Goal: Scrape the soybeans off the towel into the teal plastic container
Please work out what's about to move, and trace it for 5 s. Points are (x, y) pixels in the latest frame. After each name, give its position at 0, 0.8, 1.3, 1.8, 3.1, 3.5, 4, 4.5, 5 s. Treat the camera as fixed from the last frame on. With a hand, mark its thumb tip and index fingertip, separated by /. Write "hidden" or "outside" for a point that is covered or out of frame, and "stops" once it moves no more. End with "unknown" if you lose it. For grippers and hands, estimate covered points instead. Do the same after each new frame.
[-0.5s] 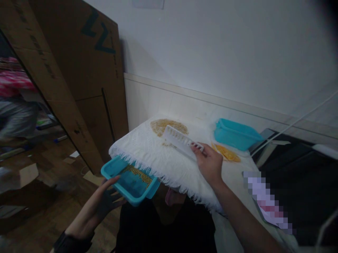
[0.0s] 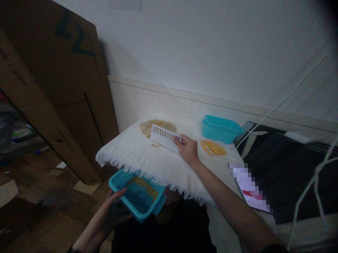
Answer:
white slotted plastic scraper: (166, 138) (163, 142) (162, 144) (160, 146) (147, 160) (158, 148) (183, 139) (189, 143) (190, 145)
teal plastic container: (138, 193) (135, 189) (136, 190) (136, 190) (133, 189) (133, 189) (135, 191) (148, 197) (149, 204)
left hand: (129, 187)/(127, 185) (127, 185)/(125, 182) (126, 185)/(125, 183) (124, 186)/(124, 184) (122, 183)/(120, 181) (123, 184)/(121, 180) (126, 185)/(123, 183) (140, 192)/(132, 187) (142, 198)/(130, 193)
right hand: (173, 138)/(173, 140) (169, 140)/(171, 143) (165, 143)/(169, 145) (164, 145)/(166, 146) (155, 166)/(152, 166) (163, 150)/(164, 150) (190, 137)/(193, 140) (197, 142)/(199, 147) (200, 145)/(201, 150)

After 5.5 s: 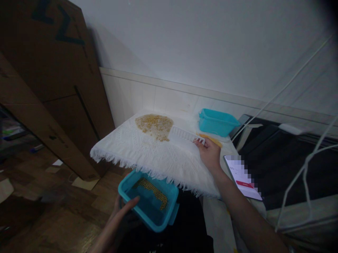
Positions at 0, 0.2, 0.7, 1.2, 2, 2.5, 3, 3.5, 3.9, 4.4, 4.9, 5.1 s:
white slotted plastic scraper: (186, 140) (185, 140) (183, 141) (184, 141) (184, 143) (180, 143) (177, 146) (174, 149) (174, 155) (171, 157) (163, 169) (167, 163)
teal plastic container: (148, 199) (149, 199) (149, 197) (148, 197) (146, 195) (146, 194) (145, 194) (145, 192) (145, 192) (146, 192) (144, 191) (143, 190)
right hand: (194, 139)/(195, 143) (193, 139)/(195, 144) (192, 141)/(194, 145) (193, 141)/(195, 146) (192, 143)/(196, 148) (188, 142)/(191, 146) (185, 144)/(187, 146) (183, 148)/(184, 150) (185, 156)/(183, 157) (183, 162)/(178, 163) (176, 171)/(170, 173) (181, 162)/(179, 164)

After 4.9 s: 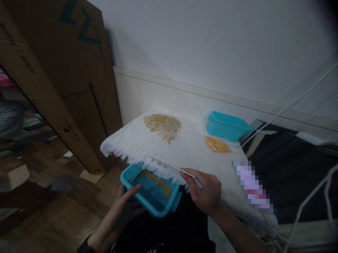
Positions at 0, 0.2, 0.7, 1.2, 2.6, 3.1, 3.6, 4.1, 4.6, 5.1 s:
white slotted plastic scraper: (172, 167) (176, 162) (187, 142) (183, 144) (175, 150) (173, 152) (170, 156) (164, 162) (191, 137) (189, 139)
left hand: (139, 180)/(141, 178) (140, 180)/(137, 176) (139, 179)/(133, 175) stops
right hand: (185, 171)/(178, 172) (190, 163)/(188, 164) (194, 142)/(194, 143) (190, 144)/(190, 145) (185, 151)/(184, 151) (182, 154)/(181, 156) (181, 161)/(177, 162) (178, 163)/(175, 165) (198, 136)/(201, 141) (198, 140)/(199, 143)

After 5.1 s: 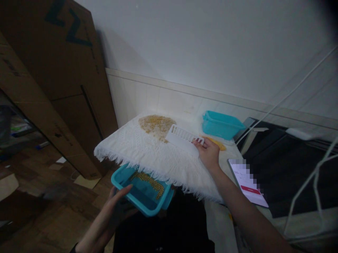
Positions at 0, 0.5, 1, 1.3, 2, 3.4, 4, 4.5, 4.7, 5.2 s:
white slotted plastic scraper: (184, 139) (184, 141) (184, 141) (184, 143) (180, 144) (177, 147) (177, 147) (177, 147) (176, 148) (166, 142)
right hand: (193, 140)/(194, 143) (193, 140)/(196, 145) (193, 141)/(195, 144) (192, 141)/(194, 144) (189, 142)/(191, 145) (185, 146)/(187, 147) (184, 147)/(187, 147) (184, 147)/(186, 147) (184, 148)/(186, 148) (172, 142)/(175, 141)

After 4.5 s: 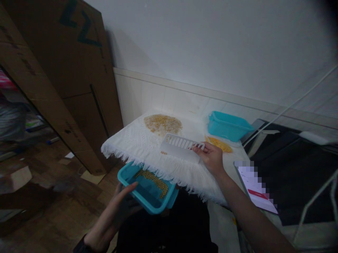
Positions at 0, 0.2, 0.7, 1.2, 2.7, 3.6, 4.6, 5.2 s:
white slotted plastic scraper: (182, 147) (181, 148) (171, 142) (171, 139) (170, 166) (181, 137) (179, 138) (177, 140)
right hand: (190, 147)/(192, 147) (190, 148)/(192, 148) (178, 141)/(181, 141) (179, 138)/(182, 140) (184, 167)/(177, 167) (188, 137)/(187, 138) (187, 138)/(188, 140) (184, 139)/(185, 141)

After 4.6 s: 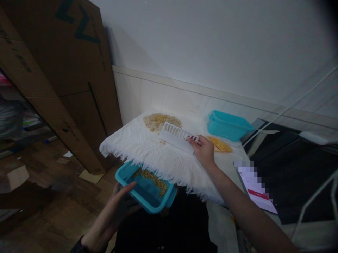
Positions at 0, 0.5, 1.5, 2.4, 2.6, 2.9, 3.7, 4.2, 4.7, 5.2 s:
white slotted plastic scraper: (178, 138) (177, 139) (173, 143) (170, 147) (168, 148) (165, 151) (166, 152) (187, 132) (186, 134) (186, 136)
right hand: (186, 138)/(187, 140) (184, 138)/(185, 141) (180, 142)/(182, 144) (178, 147)/(177, 148) (178, 150)/(176, 151) (175, 155)/(172, 156) (179, 155)/(177, 156) (194, 131)/(196, 135) (193, 133)/(199, 139) (193, 134)/(198, 140)

